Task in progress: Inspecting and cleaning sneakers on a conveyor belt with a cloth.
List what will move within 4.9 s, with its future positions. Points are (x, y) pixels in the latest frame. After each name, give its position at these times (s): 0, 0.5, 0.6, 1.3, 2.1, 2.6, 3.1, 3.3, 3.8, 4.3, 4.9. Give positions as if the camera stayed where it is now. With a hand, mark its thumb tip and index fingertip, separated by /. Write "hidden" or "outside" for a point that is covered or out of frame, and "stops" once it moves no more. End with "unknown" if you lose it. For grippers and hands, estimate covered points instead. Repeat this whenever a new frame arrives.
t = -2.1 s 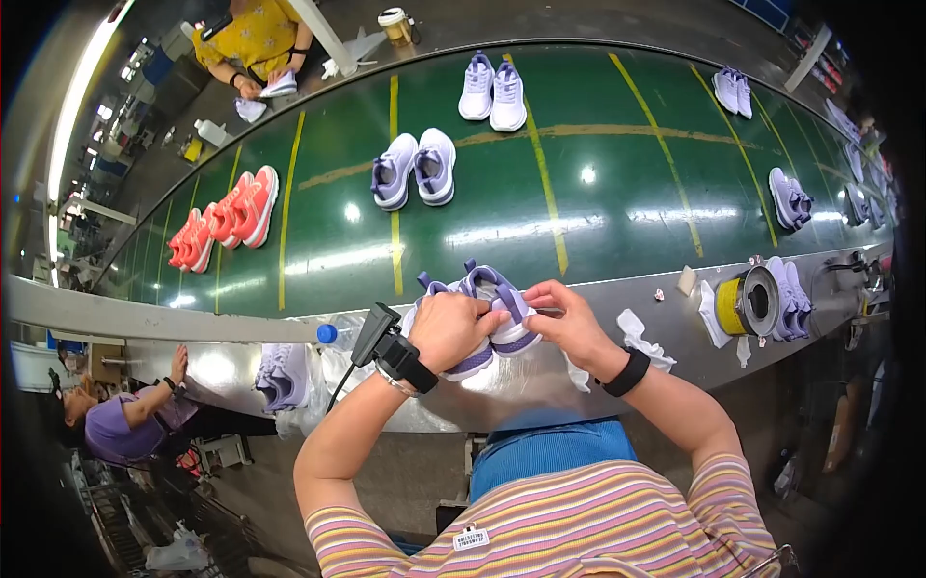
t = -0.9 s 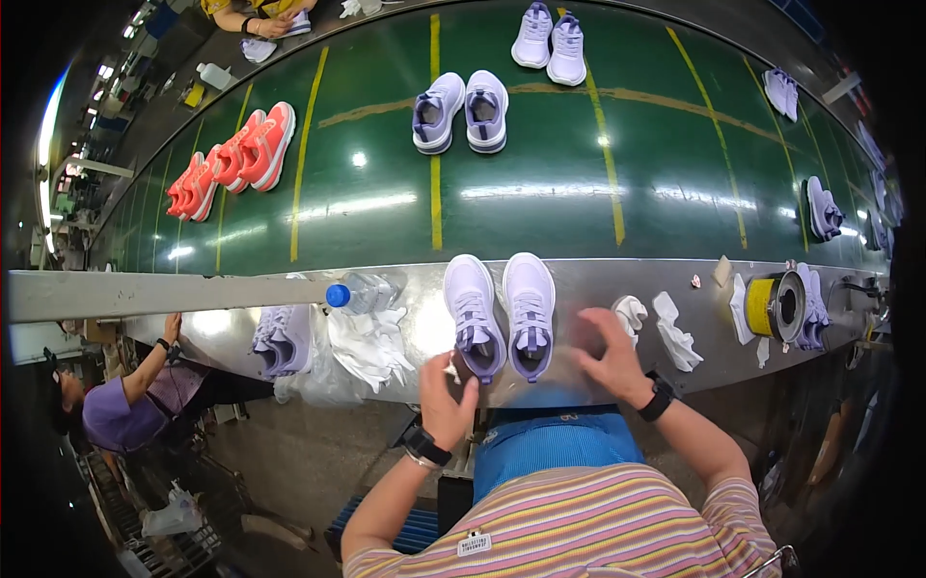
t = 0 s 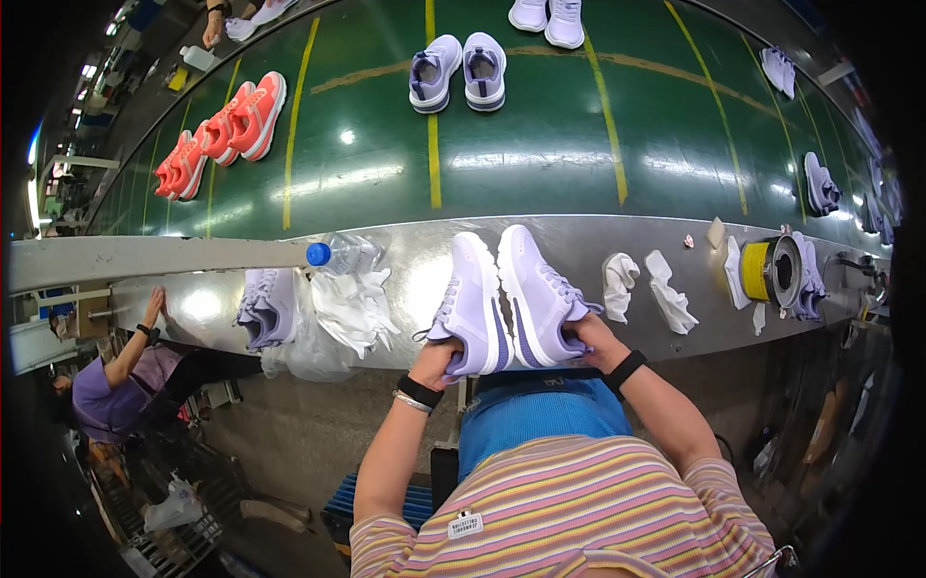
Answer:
lavender sneaker, left foot: (472, 303) (452, 295) (465, 297) stops
lavender sneaker, right foot: (538, 296) (540, 296) (547, 300) (539, 350) (560, 382) (541, 412) (545, 423) (547, 426) (550, 428) (560, 420) (628, 373)
white cleaning cloth: (671, 305) (671, 305) (671, 305) (671, 305) (584, 336) (574, 378) (569, 389) (583, 388) (581, 393) (600, 386) (770, 307)
left hand: (462, 344)/(467, 325) (441, 329)/(431, 300) (453, 343)/(420, 301) (530, 377)/(509, 342) (545, 387)/(544, 355) (534, 367)/(542, 392) (543, 381)/(543, 404) (544, 385)/(539, 409) (545, 389)/(541, 411) (552, 384)/(547, 408) (600, 339)/(600, 360)
right hand: (556, 326)/(548, 311) (554, 326)/(546, 312) (556, 328)/(548, 314) (598, 289)/(603, 270) (600, 347)/(587, 341) (564, 387)/(558, 379) (559, 401)/(561, 396) (573, 400)/(577, 395) (574, 403)/(576, 400) (588, 397)/(590, 393) (779, 282)/(779, 280)

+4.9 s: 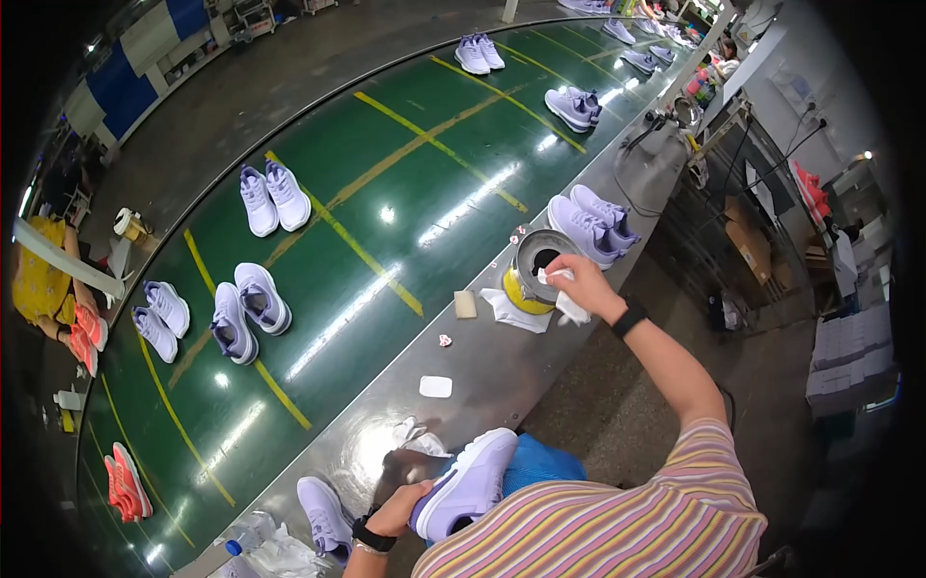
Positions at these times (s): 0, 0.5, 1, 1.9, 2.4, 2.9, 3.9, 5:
lavender sneaker, right foot: (469, 484) (475, 476) (474, 495) (465, 538) (471, 535) (475, 536) (473, 538) (462, 548)
white cleaning cloth: (567, 299) (575, 310) (482, 444) (449, 507) (456, 499) (459, 503) (460, 500) (451, 511)
left hand: (425, 482)/(446, 487) (434, 477)/(454, 477) (441, 473)/(464, 475) (434, 513)/(453, 523) (438, 511)/(457, 526) (442, 515)/(460, 530) (439, 522)/(463, 525) (429, 532)/(451, 536)
right hand: (551, 279)/(551, 274) (549, 276)/(544, 274) (484, 451)/(471, 452) (450, 523)/(446, 517) (457, 518)/(456, 514) (463, 520)/(461, 516) (462, 518)/(460, 512) (448, 530)/(450, 524)

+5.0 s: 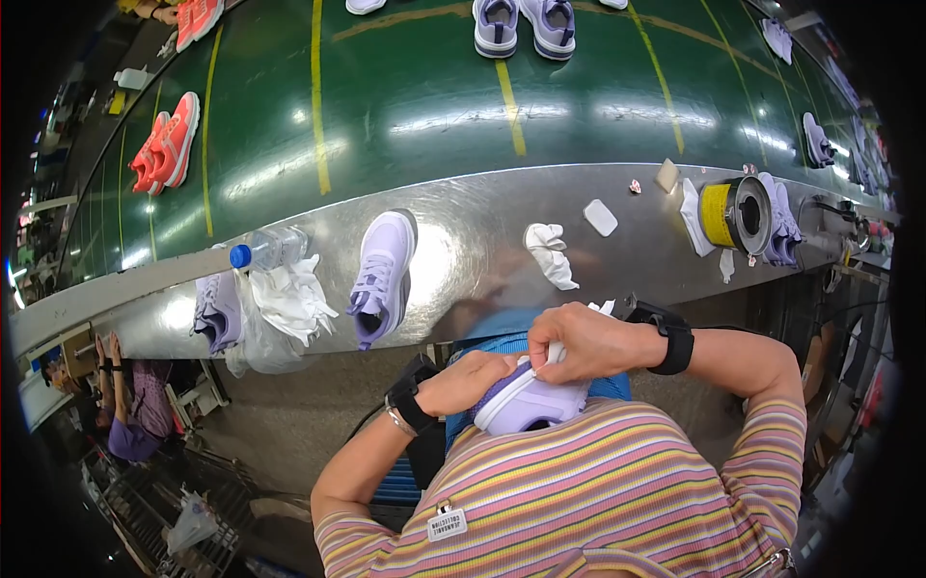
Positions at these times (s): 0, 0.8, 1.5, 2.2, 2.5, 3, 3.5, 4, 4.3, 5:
lavender sneaker, right foot: (528, 399) (524, 407) (513, 350) (432, 288) (436, 290) (439, 274) (452, 261) stops
white cleaning cloth: (557, 351) (583, 324) (553, 270) (550, 239) (489, 216) (490, 334) (564, 267) (486, 247) (484, 248) (477, 219)
left hand: (513, 360)/(519, 378) (505, 364)/(521, 359) (484, 371)/(485, 329) (390, 317)/(454, 298) (403, 317)/(455, 296) (416, 308)/(451, 290) (427, 299)/(431, 293) (463, 268)/(430, 207) stops
right hand: (544, 371)/(546, 365) (523, 386)/(532, 376) (547, 300)/(547, 293) (547, 213)/(545, 206) (486, 214)/(489, 209) (485, 301)/(484, 298) (572, 243)/(572, 229) (477, 222)/(480, 219) (480, 228)/(486, 226) (485, 218)/(485, 216)

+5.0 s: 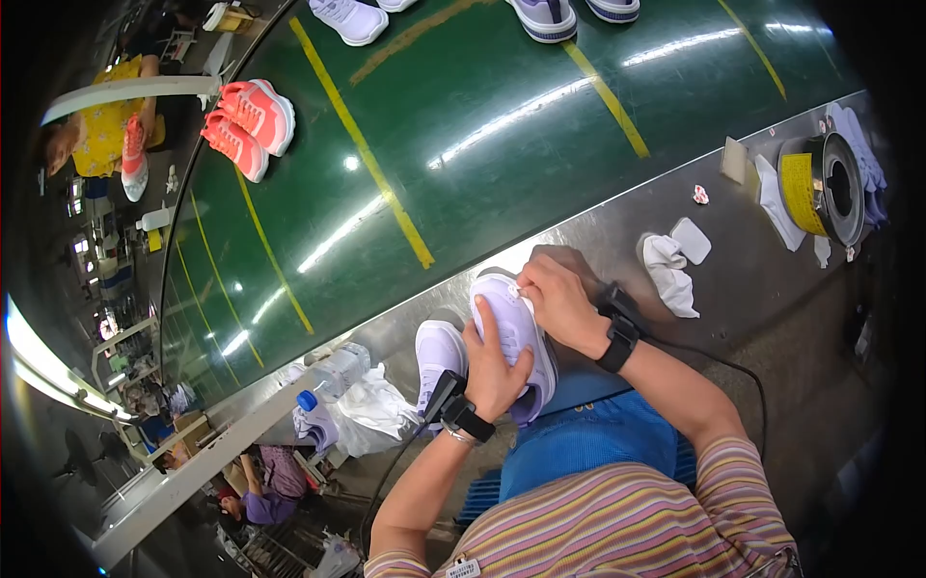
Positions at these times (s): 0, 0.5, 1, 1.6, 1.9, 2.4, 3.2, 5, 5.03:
lavender sneaker, right foot: (515, 340) (514, 340) (515, 342) (515, 339) (511, 339) (513, 340) (514, 335) (492, 338) (498, 331)
white cleaning cloth: (522, 295) (512, 283) (558, 331) (533, 295) (543, 317) (551, 327) hidden (572, 312) (572, 312)
left hand: (522, 351)/(471, 300) (522, 350)/(471, 299) (521, 352)/(470, 300) (523, 348)/(474, 295) (523, 350)/(473, 298) (526, 348)/(477, 296) (523, 341)/(471, 290) (486, 316)/(446, 273) (487, 340)/(444, 299)
right hand: (531, 289)/(530, 288) (516, 281)/(515, 283) (547, 303)/(547, 296) (531, 285)/(531, 283) (539, 304)/(537, 301) (531, 283)/(532, 282) (525, 278)/(527, 277) unknown

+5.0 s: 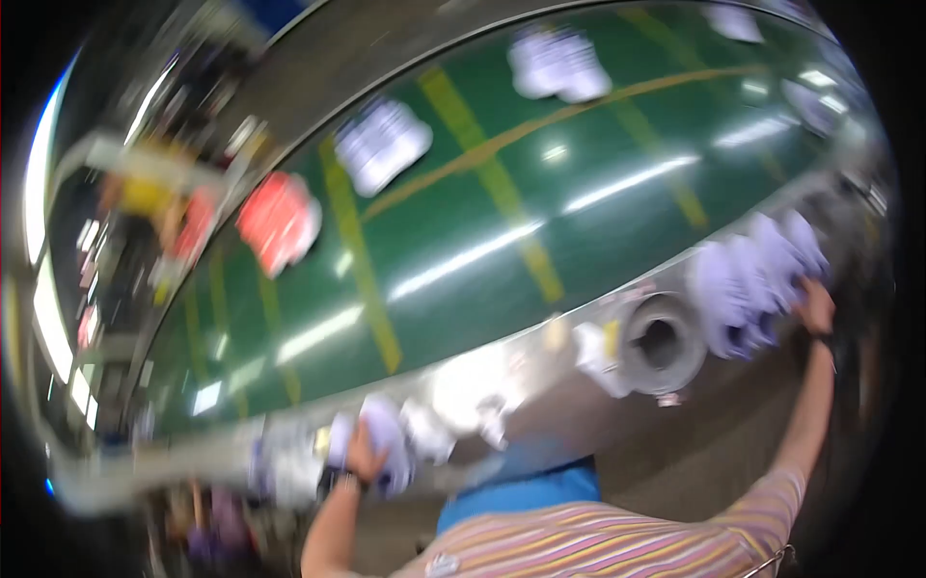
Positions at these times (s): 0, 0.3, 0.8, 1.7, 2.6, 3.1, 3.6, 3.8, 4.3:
lavender sneaker, left foot: (342, 438) (351, 460) (365, 460) (349, 455) (343, 463) (340, 462) (364, 456) (359, 450) (347, 430)
lavender sneaker, right foot: (388, 441) (390, 452) (390, 452) (387, 450) (383, 458) (371, 455) (396, 446) (398, 439) (382, 424)
pair of lavender sneakers: (787, 257) (780, 246) (770, 274) stops
left hand: (389, 448)/(362, 417) (349, 467)/(333, 451) (373, 481)/(360, 461) (359, 476)/(364, 463) (350, 478)/(339, 455) (365, 486)/(322, 460) (352, 456)/(354, 438) (332, 443)/(361, 442) (326, 430)/(344, 422)
right hand: (796, 308)/(799, 277) (802, 285)/(804, 259) (430, 489)/(436, 446) (418, 462)/(412, 451) (407, 474)/(403, 441) (400, 479)/(389, 446) (401, 447)/(409, 420) (397, 429)/(406, 421) (386, 409)/(378, 407)

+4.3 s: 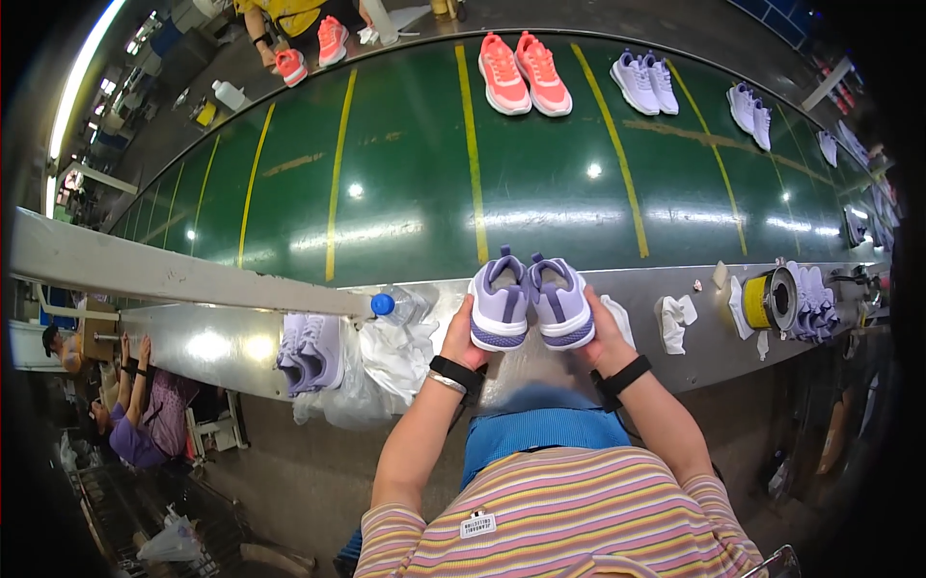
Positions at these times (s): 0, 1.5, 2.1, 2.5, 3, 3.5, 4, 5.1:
lavender sneaker, left foot: (499, 301) (681, 192) (698, 186) stops
lavender sneaker, right foot: (560, 302) (711, 185) (722, 187) stops
lavender sneaker, left foot: (294, 351) hidden (297, 353) (268, 392) (493, 350) (516, 330) (519, 326) (512, 335)
lavender sneaker, right foot: (323, 353) hidden (329, 354) (298, 386) (544, 366) (571, 329) (577, 326) (597, 341)
white cleaning cloth: (618, 316) (618, 316) (618, 316) (618, 316) (608, 322) (671, 318) stops
left hand: (469, 292)/(497, 290) (666, 243)/(662, 231) (340, 397)/(322, 380) (300, 436)/(281, 424) (520, 438)/(507, 419) (521, 383)/(496, 359) (500, 357)/(502, 336) (496, 357)/(497, 329)
right hand: (586, 283)/(561, 282) (719, 205)/(719, 201) (638, 264)/(630, 262) (774, 576)/(793, 568) (614, 335)/(617, 318) (643, 350)/(658, 317) (590, 352)/(582, 334) (612, 359)/(612, 323)

